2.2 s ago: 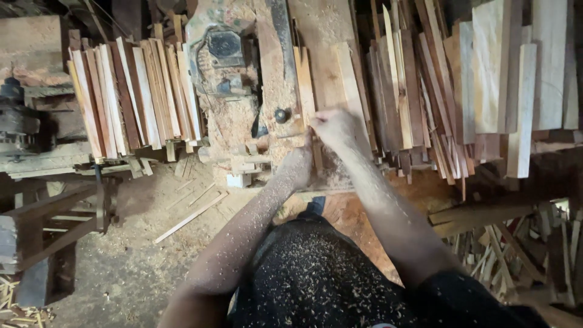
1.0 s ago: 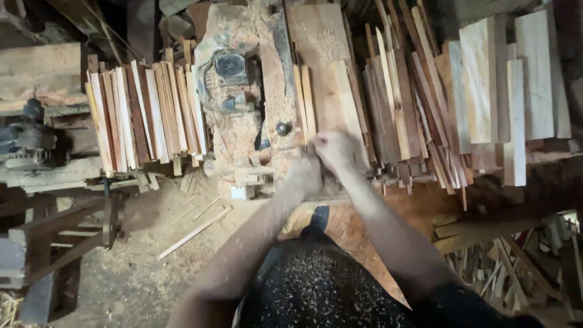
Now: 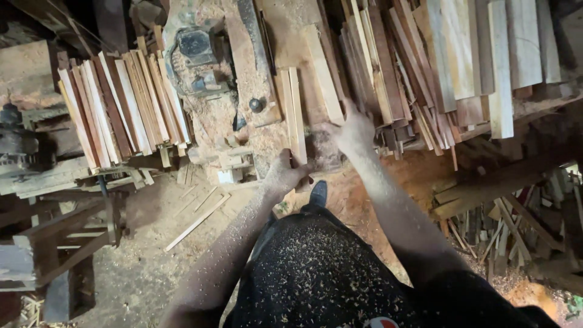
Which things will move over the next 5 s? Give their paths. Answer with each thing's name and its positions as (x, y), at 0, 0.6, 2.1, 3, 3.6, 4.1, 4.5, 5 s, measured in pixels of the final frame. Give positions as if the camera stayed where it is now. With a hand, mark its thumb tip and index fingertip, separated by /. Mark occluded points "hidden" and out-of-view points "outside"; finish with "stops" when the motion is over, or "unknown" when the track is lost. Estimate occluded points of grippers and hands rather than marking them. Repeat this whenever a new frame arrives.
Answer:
pair of thin wooden strips: (293, 118) (318, 76) (326, 79) (319, 78) stops
pale wooden slat: (323, 76) (333, 86) (301, 127) (293, 125) (291, 118) (286, 97) (282, 82) (280, 68)
left hand: (316, 167)/(302, 163) (345, 115)/(329, 130) (305, 154)/(305, 150) (313, 193)/(291, 148) (300, 182)/(290, 144) (299, 163)/(292, 131) (293, 146)/(288, 129) (287, 128)/(280, 97)
right hand: (320, 127)/(340, 103) (338, 134)/(347, 147) (316, 91)/(325, 83) (286, 111)/(289, 105) (286, 103)/(288, 98) (287, 122)/(291, 118) (284, 104)/(288, 101) (282, 91)/(285, 92)

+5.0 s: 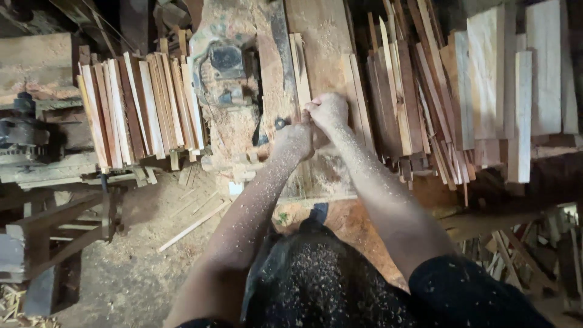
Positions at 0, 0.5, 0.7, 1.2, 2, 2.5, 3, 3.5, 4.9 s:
pair of thin wooden strips: (357, 104) (357, 104) (357, 104) (357, 104) (357, 104) (357, 104) (357, 104) (357, 104) (171, 117)
pale wooden slat: (302, 82) (317, 161) (298, 140) (309, 140) (306, 128) (303, 99) (299, 73) (310, 134) (198, 119)
left hand: (306, 144)/(302, 113) (321, 176)/(317, 204) (312, 156)/(305, 151) (334, 219)/(317, 169) (316, 195)/(311, 156) (307, 162)/(309, 134) (312, 134)/(303, 103) (331, 200)/(308, 172) (214, 162)/(213, 155)
right hand: (305, 106)/(307, 108) (327, 154)/(316, 151) (328, 109)/(332, 117) (307, 137)/(311, 130) (306, 121)/(309, 117) (306, 124)/(311, 122) (302, 98)/(307, 99) (317, 164)/(318, 166) (206, 163)/(216, 149)

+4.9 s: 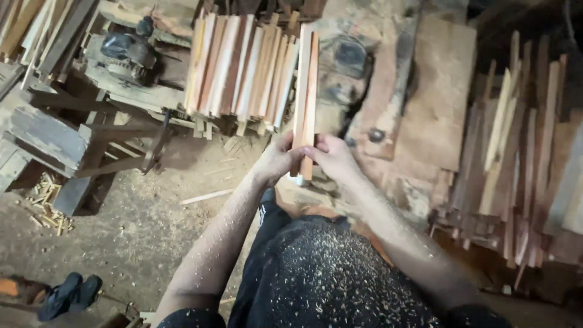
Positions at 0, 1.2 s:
pair of thin wooden strips: (301, 96) (273, 76)
pale wooden slat: (311, 106) (277, 70)
left hand: (310, 150)/(308, 143) (267, 109)/(264, 105)
right hand: (300, 147)/(308, 138) (268, 116)/(270, 110)

